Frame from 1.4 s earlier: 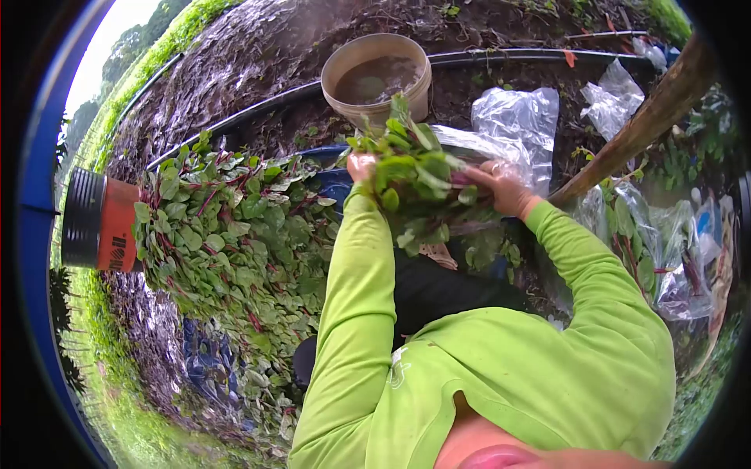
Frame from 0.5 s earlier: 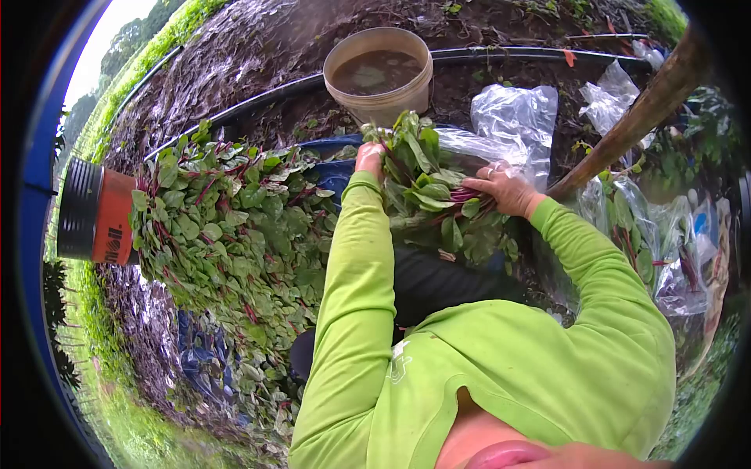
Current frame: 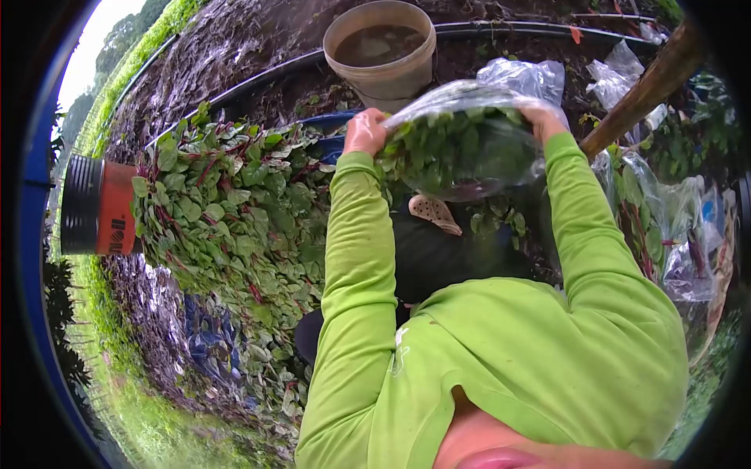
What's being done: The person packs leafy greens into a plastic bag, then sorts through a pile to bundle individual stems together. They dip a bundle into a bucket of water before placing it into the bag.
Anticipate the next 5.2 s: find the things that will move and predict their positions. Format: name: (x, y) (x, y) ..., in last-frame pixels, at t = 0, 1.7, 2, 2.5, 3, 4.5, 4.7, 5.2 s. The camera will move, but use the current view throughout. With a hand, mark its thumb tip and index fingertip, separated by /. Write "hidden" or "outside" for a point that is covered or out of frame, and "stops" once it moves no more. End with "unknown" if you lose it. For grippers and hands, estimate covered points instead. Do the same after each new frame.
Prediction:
clear plastic bag: (467, 138) (466, 127) (466, 97) (428, 101) (401, 106) stops
bundle of leafy greens: (448, 150) (471, 141) (456, 118) (431, 118) (403, 132) hidden hidden hidden
heap of red-stemmed greens: (190, 193) (190, 193) (190, 193) (190, 193) (190, 193) (189, 184) (193, 181) (223, 197)
left hand: (385, 120)/(385, 113) (350, 118)/(354, 118) (331, 76)/(336, 76) (322, 88)/(328, 85) (302, 140)/(299, 134) (141, 190)/(143, 203) (147, 181)/(156, 189) (177, 187)/(170, 193)
right hand: (515, 113)/(516, 105) (543, 97)/(542, 91) (559, 47)/(552, 45) (526, 73)/(518, 70) (504, 79)/(485, 56) (198, 156)/(203, 150) (208, 159)/(210, 155) (243, 164)/(238, 152)

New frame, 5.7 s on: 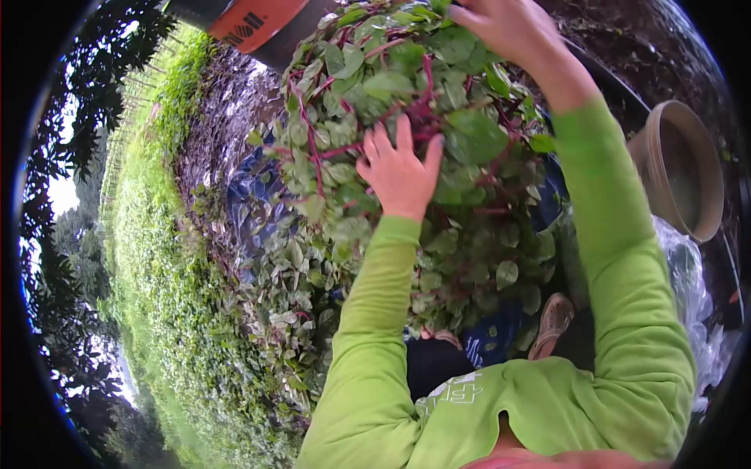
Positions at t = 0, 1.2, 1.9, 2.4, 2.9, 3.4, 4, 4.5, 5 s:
heap of red-stemmed greens: (411, 111) (426, 163) (452, 179) stops
bunch of red leafy stems: hidden hidden (445, 136) (507, 123) (502, 353) (497, 337) (501, 331) (488, 334) (501, 337)
left hand: (439, 142)/(401, 118) (383, 146)/(366, 144) (439, 169)/(423, 146) (440, 158)/(445, 141) (467, 358)/(470, 347) (460, 239)/(458, 235) (461, 231)/(466, 221) (482, 310)/(497, 300) (475, 252)/(480, 245)
right hand: (455, 27)/(459, 11) (421, 149)/(427, 109) (533, 235)/(529, 199) (604, 275)/(608, 254) (527, 352)/(516, 343) (512, 327)/(511, 322) (516, 320)/(511, 315) (508, 326)/(505, 320) (509, 329)/(509, 325)

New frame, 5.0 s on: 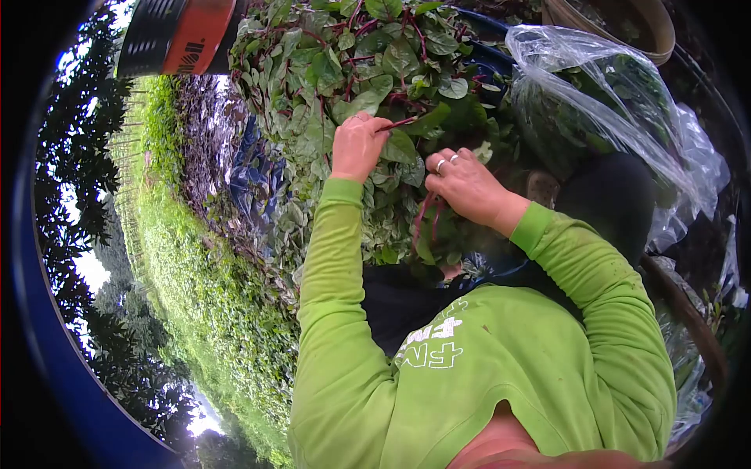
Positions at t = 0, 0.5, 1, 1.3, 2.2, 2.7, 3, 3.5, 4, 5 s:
bunch of red leafy stems: (437, 202) (421, 202) (419, 200) (425, 211) (438, 224) (470, 257) (468, 241) (432, 215) (432, 205) (428, 200)
left hand: (385, 133)/(388, 125) (342, 120)/(337, 108) (324, 126)/(310, 114) (334, 131)/(337, 122) (415, 160)/(399, 146) (452, 194)/(453, 183) (438, 198)/(441, 190) (353, 138)/(359, 128) (337, 99)/(337, 95) (401, 176)/(405, 159)
right hand: (441, 191)/(440, 188) (435, 189)/(427, 185) (439, 186)/(432, 186) (439, 193)/(434, 192) (443, 209)/(440, 207) (482, 246)/(480, 241) (486, 228)/(483, 221) (439, 196)/(429, 194) (437, 184)/(436, 182) (426, 187)/(426, 183)

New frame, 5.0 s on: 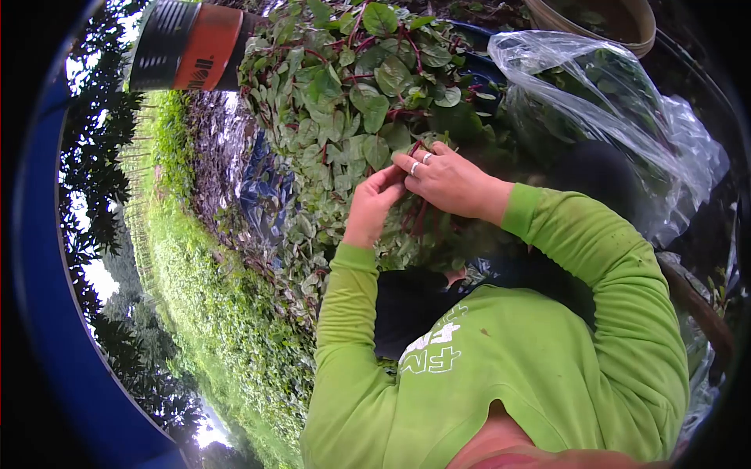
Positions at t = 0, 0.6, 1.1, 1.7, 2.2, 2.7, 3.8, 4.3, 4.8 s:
bunch of red leafy stems: (425, 202) (435, 239) (438, 251) (440, 250) (431, 206) (419, 215) (438, 235) (430, 235) (424, 227)
left hand: (399, 180)/(402, 165) (408, 226)/(416, 211) (352, 239)/(353, 217) (343, 220)/(342, 209) (353, 82)/(357, 74) (366, 167)/(370, 155) (391, 163)/(388, 171) (313, 145)/(312, 134) (260, 112)/(253, 99)
right hand: (421, 189)/(422, 185) (435, 234)/(427, 230) (442, 250)/(438, 248) (434, 242)/(434, 240) (424, 187)/(426, 186) (414, 189)/(410, 182) (438, 217)/(434, 214) (433, 218)/(431, 217) (426, 210)/(425, 207)

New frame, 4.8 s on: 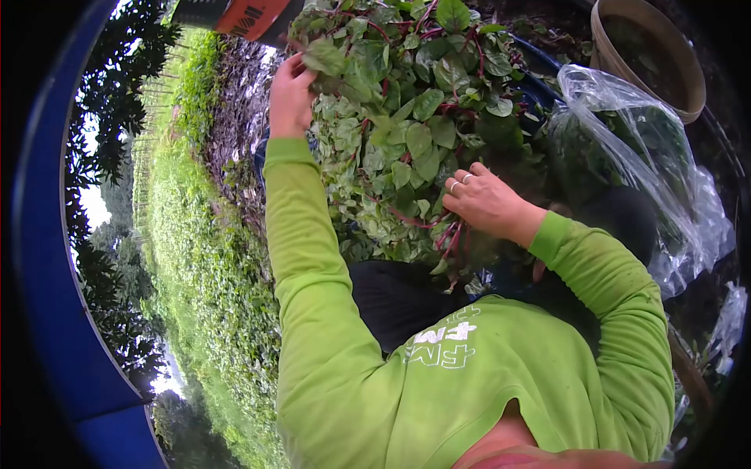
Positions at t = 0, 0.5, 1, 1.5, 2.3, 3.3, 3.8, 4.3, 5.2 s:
bunch of red leafy stems: (455, 225) (459, 192) (438, 223) (449, 233) (465, 231) (459, 222) (462, 213) (465, 202) (458, 210)
left hand: (318, 66)/(314, 52) (382, 137)/(384, 121) (337, 208)/(341, 202) (389, 225)/(377, 185) (266, 218)/(268, 230) (358, 196)/(379, 195) (434, 174)/(440, 167) (377, 91)/(373, 88) (410, 187)/(423, 176)
right hand: (462, 209)/(461, 206) (468, 171)/(465, 166) (446, 214)/(443, 213) (463, 213)/(459, 212) (476, 213)/(473, 211) (468, 209)/(465, 206) (466, 196)/(465, 190) (475, 183)/(467, 183) (467, 194)/(463, 187)

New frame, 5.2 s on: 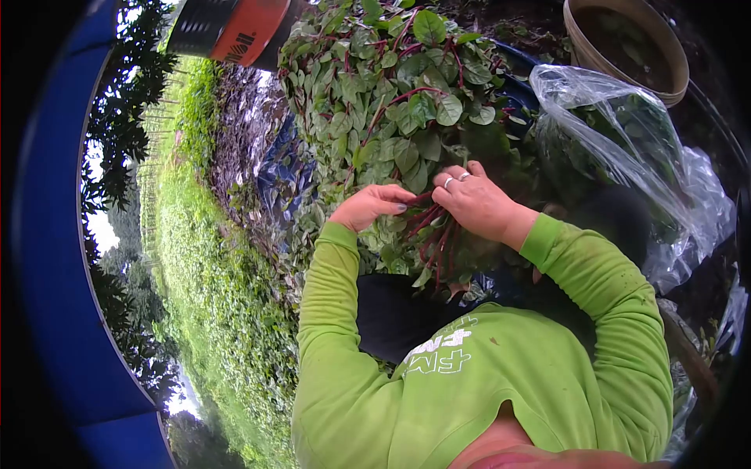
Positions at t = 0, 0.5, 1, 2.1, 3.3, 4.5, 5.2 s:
left hand: (398, 202)/(410, 191) (373, 110)/(369, 106) (414, 98)/(420, 91) (400, 122)/(399, 112) (416, 137)/(413, 128) (374, 148)/(378, 139) (403, 230)/(413, 218)

